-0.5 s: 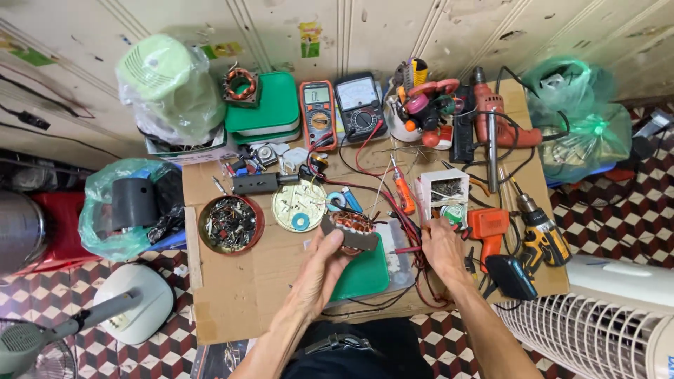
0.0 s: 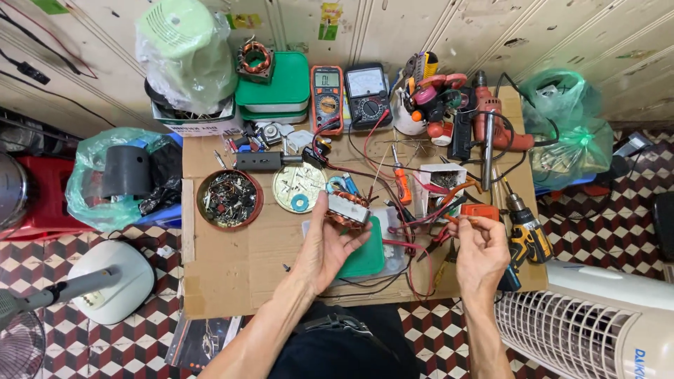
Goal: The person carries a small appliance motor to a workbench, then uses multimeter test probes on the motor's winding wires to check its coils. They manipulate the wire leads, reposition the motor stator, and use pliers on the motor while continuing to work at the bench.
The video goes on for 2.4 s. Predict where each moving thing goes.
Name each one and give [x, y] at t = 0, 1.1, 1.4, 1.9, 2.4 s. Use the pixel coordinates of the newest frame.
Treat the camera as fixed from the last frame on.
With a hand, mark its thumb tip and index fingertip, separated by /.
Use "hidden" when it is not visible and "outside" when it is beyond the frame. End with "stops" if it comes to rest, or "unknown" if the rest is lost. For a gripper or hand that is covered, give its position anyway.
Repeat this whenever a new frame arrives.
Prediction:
motor stator with copper windings and wire leads: [348, 210] [326, 229] [326, 217] [295, 205] [312, 212]
orange-handled pliers: [442, 211] [433, 227] [424, 250] [333, 267] [361, 284]
left hand: [320, 197]/[355, 201] [297, 214]/[333, 217] [290, 207]/[342, 211] [248, 195]/[310, 193] [270, 204]/[323, 204]
right hand: [467, 221]/[469, 218] [460, 230]/[461, 229] [470, 239]/[461, 235] [339, 307]/[348, 278] [355, 285]/[346, 276]

